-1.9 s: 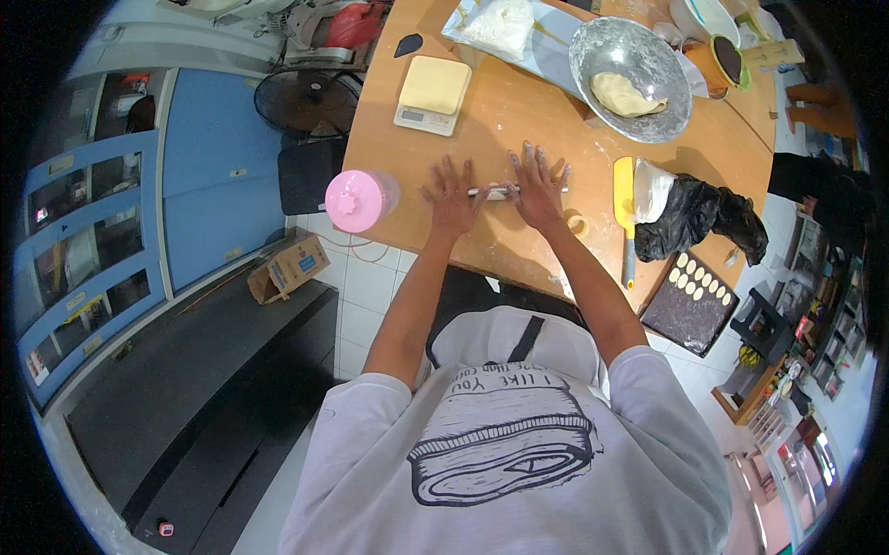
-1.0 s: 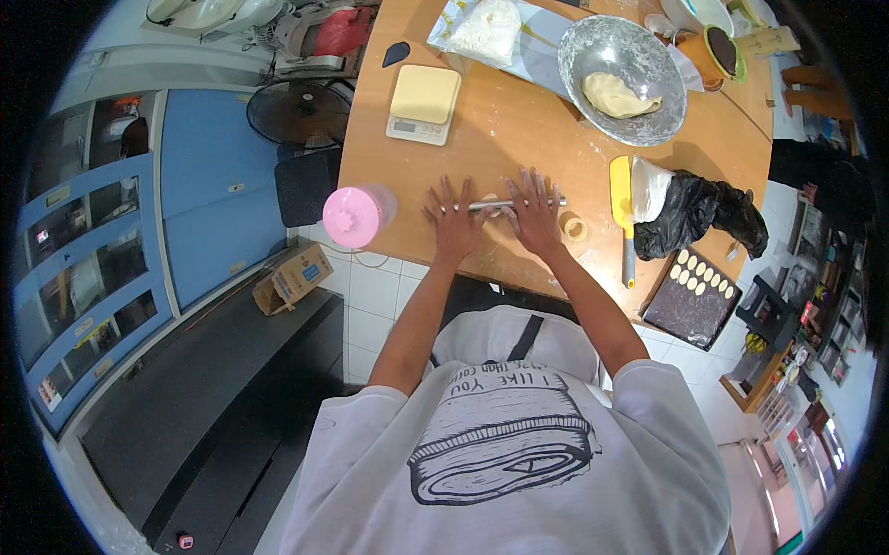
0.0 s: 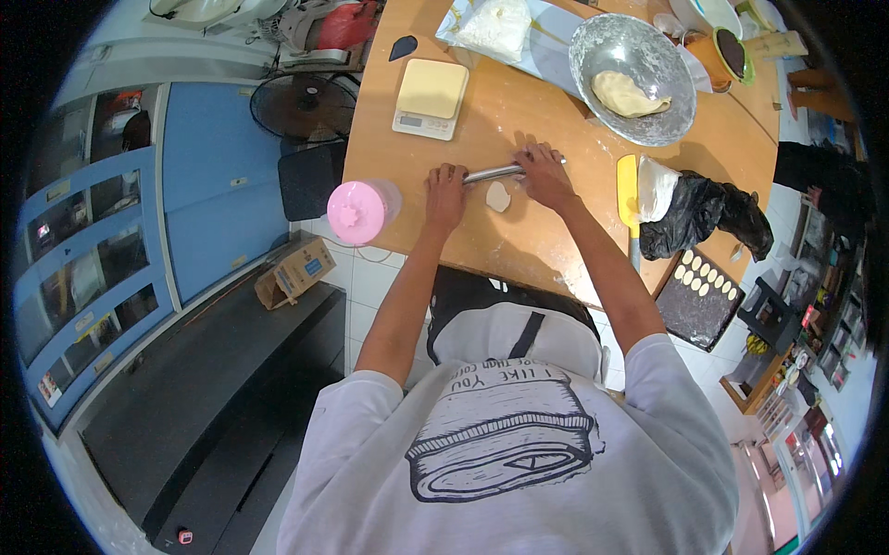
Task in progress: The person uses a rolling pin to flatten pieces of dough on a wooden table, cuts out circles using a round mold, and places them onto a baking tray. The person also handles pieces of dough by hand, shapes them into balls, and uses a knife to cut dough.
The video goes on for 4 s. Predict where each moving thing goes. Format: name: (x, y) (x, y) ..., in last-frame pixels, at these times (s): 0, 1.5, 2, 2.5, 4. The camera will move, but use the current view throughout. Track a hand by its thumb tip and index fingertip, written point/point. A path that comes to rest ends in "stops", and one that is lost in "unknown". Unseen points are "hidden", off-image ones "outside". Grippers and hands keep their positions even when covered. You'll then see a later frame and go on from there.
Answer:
metal rolling pin: (499, 172) (502, 210) (499, 215) (504, 207) (506, 208)
right hand: (516, 176)/(513, 152) (531, 227)/(520, 208) (527, 238)/(525, 217) (526, 232)/(521, 201) (518, 223)/(543, 202)

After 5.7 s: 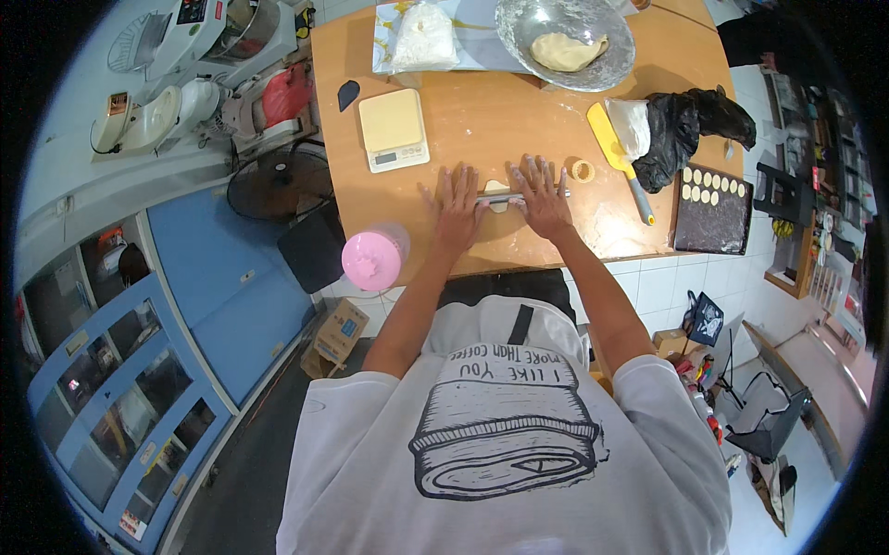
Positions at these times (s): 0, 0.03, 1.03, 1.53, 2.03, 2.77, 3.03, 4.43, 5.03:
metal rolling pin: (504, 197) (503, 197) (513, 210) (505, 198) (508, 201) (504, 202) (502, 199) (499, 194) (484, 169)
left hand: (487, 203)/(473, 172) (487, 202)/(473, 170) (491, 233)/(479, 202) (487, 193)/(469, 165) (489, 197)/(469, 167) (471, 227)/(467, 210) (477, 225)/(464, 198) (468, 216)/(462, 190) (457, 189)/(450, 175)
right hand: (513, 199)/(514, 166) (513, 198)/(514, 165) (526, 216)/(528, 186) (518, 190)/(522, 157) (520, 197)/(522, 167) (535, 199)/(525, 183) (517, 199)/(512, 170) (533, 195)/(527, 175) (521, 166)/(511, 149)

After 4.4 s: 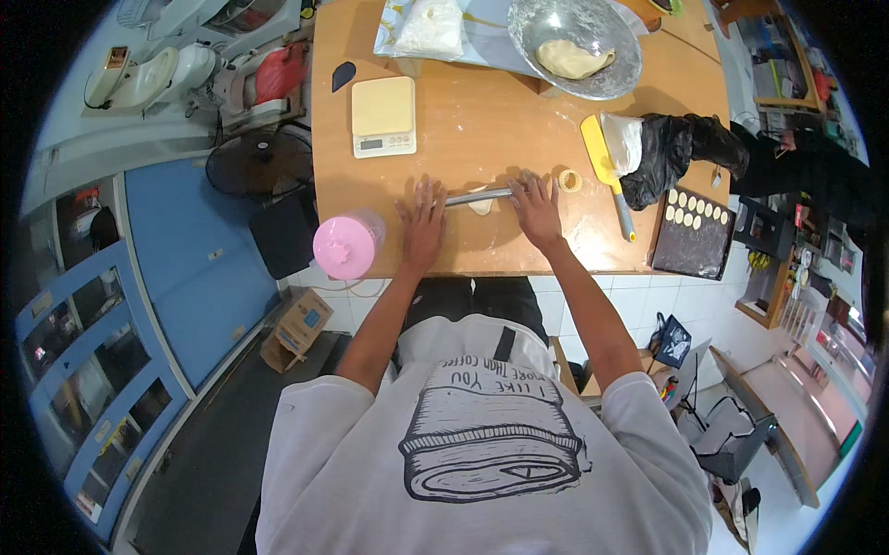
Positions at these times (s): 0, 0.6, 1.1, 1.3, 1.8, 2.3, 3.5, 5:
metal rolling pin: (481, 196) (469, 169) (483, 206) (486, 205) (495, 194) (496, 180) (488, 194) (484, 197)
left hand: (447, 215)/(444, 187) (439, 186)/(434, 172) (453, 205)/(458, 185) (461, 199)/(472, 170) (483, 171)/(489, 139) (477, 164)/(471, 147) (472, 179)/(475, 147) (463, 181)/(453, 153)
right hand: (515, 201)/(512, 180) (506, 170)/(498, 152) (506, 228)/(515, 201) (504, 228)/(519, 202) (512, 206)/(533, 185) (522, 211)/(522, 190) (504, 203)/(519, 178) (510, 180)/(521, 155)

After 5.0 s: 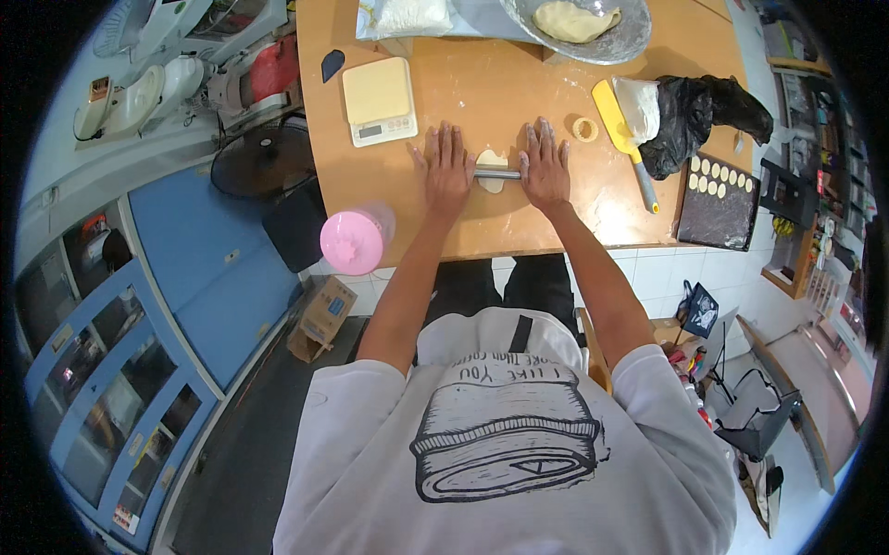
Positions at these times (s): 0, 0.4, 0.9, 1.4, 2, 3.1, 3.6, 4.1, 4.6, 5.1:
metal rolling pin: (496, 173) (493, 184) (497, 202) (495, 184) (497, 167) (475, 156) (479, 158) (497, 189) (497, 170) (502, 152)
left hand: (473, 159)/(458, 131) (476, 185)/(458, 155) (473, 218)/(463, 191) (468, 215)/(459, 198) (475, 191)/(442, 176) (449, 176)/(424, 162) (446, 182)/(435, 168) (476, 198)/(456, 184) (470, 160)/(444, 133) (474, 125)/(449, 97)
right hand: (522, 154)/(531, 126) (520, 176)/(529, 147) (522, 210)/(522, 184) (530, 178)/(516, 162) (508, 163)/(489, 136) (487, 137)/(470, 106) (518, 157)/(507, 139) (528, 196)/(522, 168) (520, 157)/(519, 124) (525, 123)/(527, 95)

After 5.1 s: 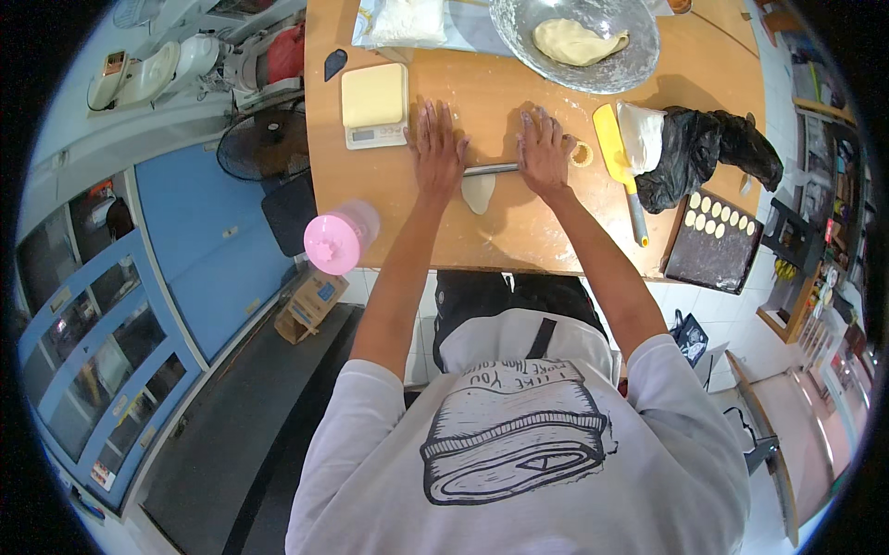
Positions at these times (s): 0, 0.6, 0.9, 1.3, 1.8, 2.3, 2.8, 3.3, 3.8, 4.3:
metal rolling pin: (492, 168) (480, 191) (487, 202) (488, 194) (493, 168) (493, 174) (487, 187) (487, 206) (493, 231) (552, 195)
left hand: (466, 139)/(444, 109) (450, 203)/(439, 181) (457, 216)/(446, 191) (463, 189)/(447, 162) (465, 138)/(441, 109) (449, 175)/(442, 164) (456, 166)/(440, 145) (456, 201)/(435, 178) (460, 248)/(445, 221) (471, 232)/(455, 200)
right hand: (519, 140)/(524, 112) (523, 195)/(517, 177) (520, 213)/(516, 192) (509, 193)/(511, 161) (517, 146)/(520, 118) (517, 184)/(506, 164) (504, 163)/(512, 137) (502, 198)/(510, 164) (515, 235)/(512, 213) (572, 219)/(573, 198)

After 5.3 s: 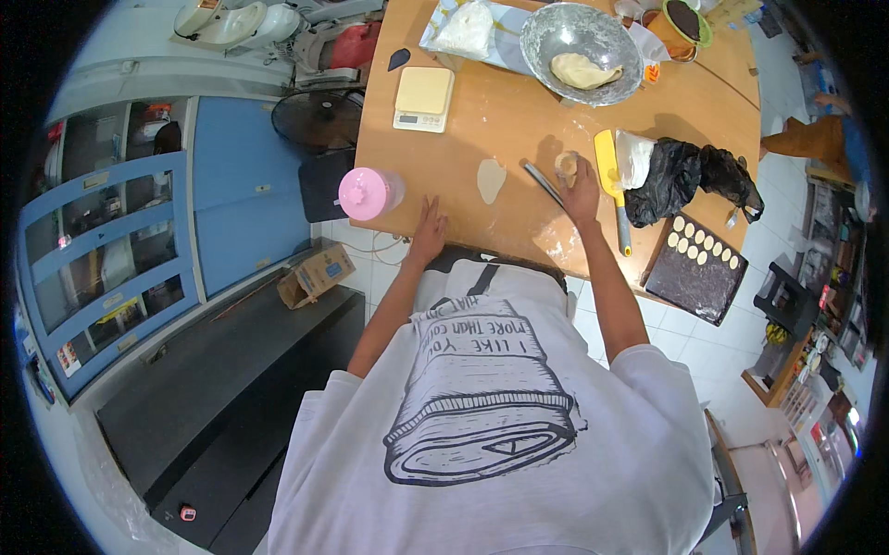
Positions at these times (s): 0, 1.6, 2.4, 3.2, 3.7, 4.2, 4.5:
round yellow ring mold: (565, 164) (494, 180) (498, 181) (530, 201) (536, 211) stops
left hand: (444, 216)/(434, 195) (447, 213)/(452, 187) (451, 214)/(454, 186) (452, 211)/(456, 185) (478, 167)/(486, 150) (484, 162)/(490, 156) (486, 162)/(488, 154)
right hand: (558, 173)/(571, 152) (497, 192)/(500, 173) (502, 193)/(500, 176) (524, 209)/(539, 190) (531, 226)/(547, 206) (548, 256)/(565, 244) (553, 261)/(571, 250)

